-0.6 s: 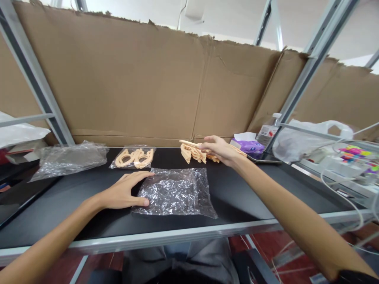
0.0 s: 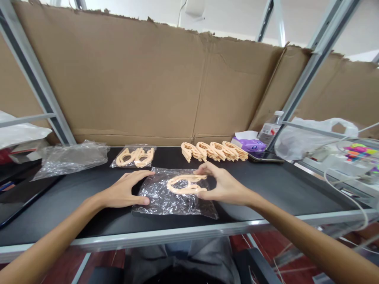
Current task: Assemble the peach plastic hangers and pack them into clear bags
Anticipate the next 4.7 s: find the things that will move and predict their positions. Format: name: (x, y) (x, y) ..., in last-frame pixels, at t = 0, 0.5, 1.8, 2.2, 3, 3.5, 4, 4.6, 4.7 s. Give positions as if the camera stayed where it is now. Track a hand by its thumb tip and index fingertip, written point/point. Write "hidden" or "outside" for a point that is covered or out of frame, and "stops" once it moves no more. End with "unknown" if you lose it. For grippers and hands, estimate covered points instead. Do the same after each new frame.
peach folding hanger: (186, 185) (176, 182) (162, 175) (161, 175) stops
peach folding hanger: (189, 149) (189, 149) (189, 149) (189, 149) (187, 149) (186, 149) (185, 150) (210, 171) (211, 181)
right hand: (199, 194)/(197, 176) (190, 195)/(197, 187) (178, 180)/(182, 173) (182, 176)/(185, 170) (188, 154)/(193, 154) (184, 155)/(191, 153) (184, 157)/(192, 150) (226, 177)/(227, 160) (229, 186)/(228, 167)

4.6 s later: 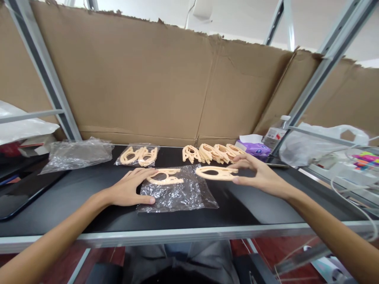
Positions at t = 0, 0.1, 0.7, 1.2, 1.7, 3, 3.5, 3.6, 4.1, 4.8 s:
peach folding hanger: (216, 173) (217, 182) (181, 196) (172, 199) (167, 198) (160, 202) stops
peach folding hanger: (190, 151) (190, 151) (190, 151) (190, 151) (190, 151) (189, 152) (189, 152) (189, 152) (195, 151) (190, 189)
right hand: (232, 180)/(233, 163) (235, 189)/(234, 170) (202, 189)/(198, 182) (191, 188)/(190, 187) (184, 187)/(183, 185) (192, 160)/(195, 163) (189, 162)/(196, 160) (190, 162)/(197, 159) (199, 159)/(205, 152) (210, 198)/(215, 181)

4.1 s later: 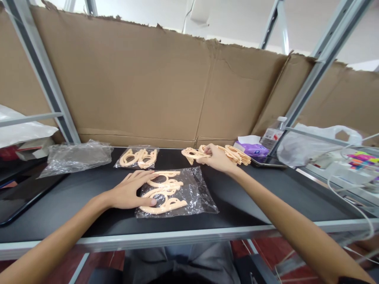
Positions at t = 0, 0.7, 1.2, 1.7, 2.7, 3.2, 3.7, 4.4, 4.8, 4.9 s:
peach folding hanger: (195, 153) (190, 190) (175, 194) (167, 199) stops
peach folding hanger: hidden (194, 154) (194, 154) (194, 154) (192, 153) (190, 153) (189, 154) (204, 165) (210, 187) (202, 184)
right hand: (199, 160)/(204, 154) (210, 199)/(215, 182) (199, 203)/(197, 182) (187, 211)/(189, 186) (190, 158)/(195, 159) (186, 158)/(193, 159) (187, 161)/(193, 156) (218, 170)/(220, 167) (227, 195)/(232, 184) (218, 192)/(223, 180)

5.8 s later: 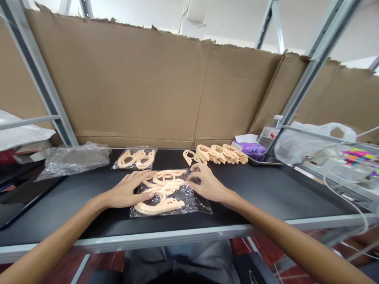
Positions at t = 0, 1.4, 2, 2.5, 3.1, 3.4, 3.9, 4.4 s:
clear plastic bag: (169, 193) (165, 195) (167, 195) (168, 195) (168, 194) (167, 194) (164, 196) (162, 197)
peach folding hanger: (168, 179) (160, 184) (158, 184) (158, 184) (158, 184) (158, 184) hidden hidden
peach folding hanger: (190, 156) (190, 156) (190, 156) (193, 164) (206, 174) (210, 177) (173, 192) (160, 196)
left hand: (153, 194)/(156, 173) (152, 206)/(153, 173) (152, 205)/(157, 178) (152, 204)/(157, 178) (151, 203)/(157, 178) (153, 202)/(158, 177) (152, 202)/(158, 178) (153, 191)/(159, 179)
right hand: (186, 183)/(187, 185) (180, 180)/(174, 180) (193, 164)/(190, 163) (195, 174)/(195, 171) (211, 184)/(212, 176) (225, 188)/(227, 174) (192, 202)/(190, 179) (184, 203)/(181, 181)

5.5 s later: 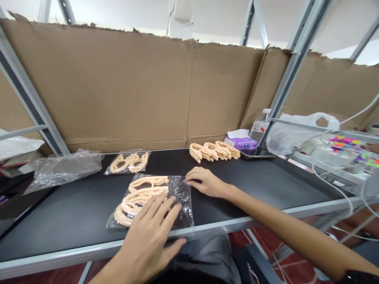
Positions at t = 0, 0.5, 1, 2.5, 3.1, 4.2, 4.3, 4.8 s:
clear plastic bag: (153, 202) (158, 211) (154, 214) (156, 171) (161, 167) (157, 161) stops
left hand: (184, 235)/(183, 207) (158, 252)/(170, 257) unknown
right hand: (187, 183)/(183, 183) (206, 212)/(201, 209) (188, 201)/(192, 206) (195, 163)/(182, 164) (169, 177)/(169, 170) (168, 167)/(167, 161) stops

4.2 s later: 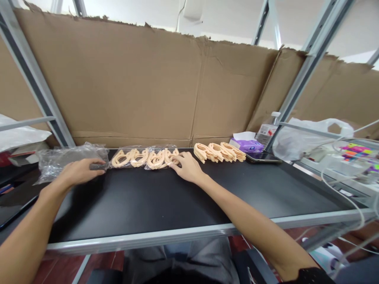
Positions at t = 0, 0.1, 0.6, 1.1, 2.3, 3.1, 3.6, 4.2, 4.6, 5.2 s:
clear plastic bag: (71, 159) (72, 158) (73, 159) (127, 157) (190, 189) (181, 188) (187, 190) (195, 187) (201, 186) (197, 187)
left hand: (104, 170)/(103, 164) (99, 169)/(100, 167) (96, 166)/(96, 164) (141, 166)/(142, 164) (176, 182)/(176, 172) (171, 183)/(172, 170) (166, 201)/(169, 171) (163, 208)/(171, 170) (163, 207)/(171, 167) (165, 201)/(171, 171)
right hand: (172, 165)/(171, 159) (172, 165)/(171, 159) (172, 165)/(172, 161) (166, 157)/(165, 157) (207, 186)/(202, 188) (199, 198)/(186, 180) (204, 198)/(193, 196) (190, 202)/(178, 183) (171, 210)/(161, 181) (216, 160)/(212, 159)

